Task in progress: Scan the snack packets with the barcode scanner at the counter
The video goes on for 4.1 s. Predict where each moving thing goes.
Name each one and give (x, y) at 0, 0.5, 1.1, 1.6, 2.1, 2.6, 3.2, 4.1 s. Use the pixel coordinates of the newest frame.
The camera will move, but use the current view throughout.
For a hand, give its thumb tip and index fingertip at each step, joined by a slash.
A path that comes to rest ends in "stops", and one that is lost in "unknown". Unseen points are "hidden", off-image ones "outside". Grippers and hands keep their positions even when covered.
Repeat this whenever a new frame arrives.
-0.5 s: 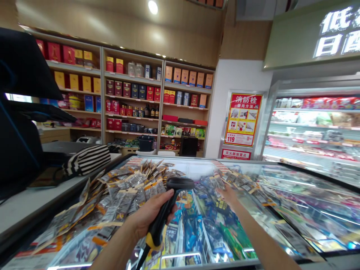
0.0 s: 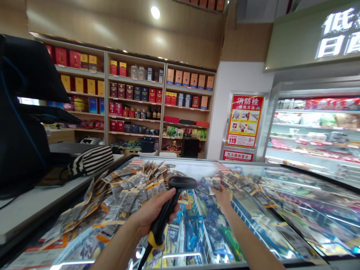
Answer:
black and yellow barcode scanner: (172, 201) (173, 203) (177, 199) (179, 204) (156, 196) (147, 200) (176, 202) (191, 208)
clear snack packet with orange trim: (213, 185) (213, 183) (213, 182) (213, 183) (199, 183) (178, 188) (195, 204) hidden
clear snack packet with orange trim: hidden hidden hidden hidden hidden hidden (272, 208) (236, 205)
left hand: (175, 190)/(180, 199) (176, 192)/(178, 204) (182, 190)/(185, 200) (183, 192)/(186, 202) (160, 186)/(165, 193) (152, 190)/(156, 198) (181, 194)/(183, 202) (195, 197)/(198, 206)
right hand: (213, 188)/(214, 185) (212, 185)/(214, 186) (213, 185)/(215, 186) (212, 185)/(214, 186) (202, 184)/(206, 181) (181, 191)/(183, 184) (266, 211)/(270, 204) (236, 208)/(237, 205)

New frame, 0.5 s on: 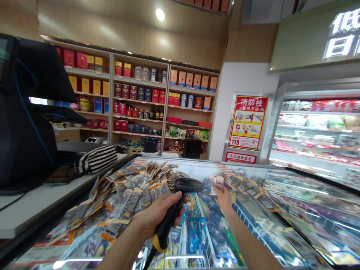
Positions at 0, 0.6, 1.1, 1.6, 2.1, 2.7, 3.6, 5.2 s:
black and yellow barcode scanner: (177, 203) (181, 200) (183, 204) (160, 196) (151, 200) (180, 203) (195, 209) (186, 202)
clear snack packet with orange trim: (217, 184) (217, 183) (217, 184) (203, 184) (182, 189) (199, 205) hidden hidden
clear snack packet with orange trim: hidden hidden hidden hidden hidden (277, 212) (240, 207) (220, 187)
left hand: (181, 192)/(182, 205) (186, 191)/(189, 201) (187, 193)/(190, 203) (164, 186)/(169, 193) (156, 190)/(160, 198) (185, 194)/(187, 203) (199, 198)/(202, 208) (189, 191)/(194, 201)
right hand: (216, 187)/(217, 187) (216, 187)/(218, 187) (216, 186)/(217, 187) (205, 185)/(209, 182) (184, 191)/(186, 185) (271, 215)/(275, 208) (239, 210)/(240, 208) (218, 192)/(219, 189)

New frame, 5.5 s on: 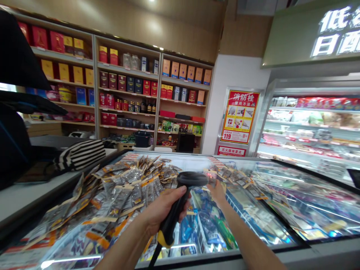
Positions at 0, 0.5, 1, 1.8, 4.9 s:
black and yellow barcode scanner: (181, 199) (179, 195) (172, 195) (163, 193) hidden
clear snack packet with orange trim: (211, 178) (211, 178) (208, 177) (186, 189) hidden
left hand: (185, 187)/(189, 199) (182, 184)/(188, 193) (175, 184)/(181, 194) (166, 182)/(170, 191) unknown
right hand: (208, 184)/(211, 181) (208, 184)/(210, 182) (206, 183)/(208, 180) (191, 185)/(190, 183) (275, 181)/(275, 176)

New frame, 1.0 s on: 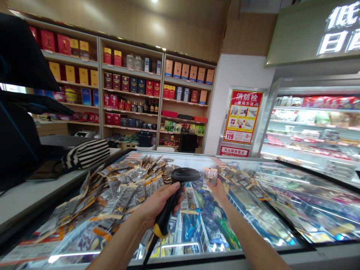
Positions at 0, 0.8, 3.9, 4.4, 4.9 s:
black and yellow barcode scanner: (175, 194) (167, 191) hidden hidden hidden
clear snack packet with orange trim: (211, 177) (189, 188) hidden hidden hidden
dark snack packet with yellow edges: hidden hidden (274, 176) (271, 188) (272, 198)
left hand: (179, 183)/(184, 192) (170, 181)/(174, 190) unknown
right hand: (208, 182)/(211, 179) (194, 185)/(193, 182) (279, 182)/(280, 177) (277, 196)/(274, 183) (283, 202)/(284, 198)

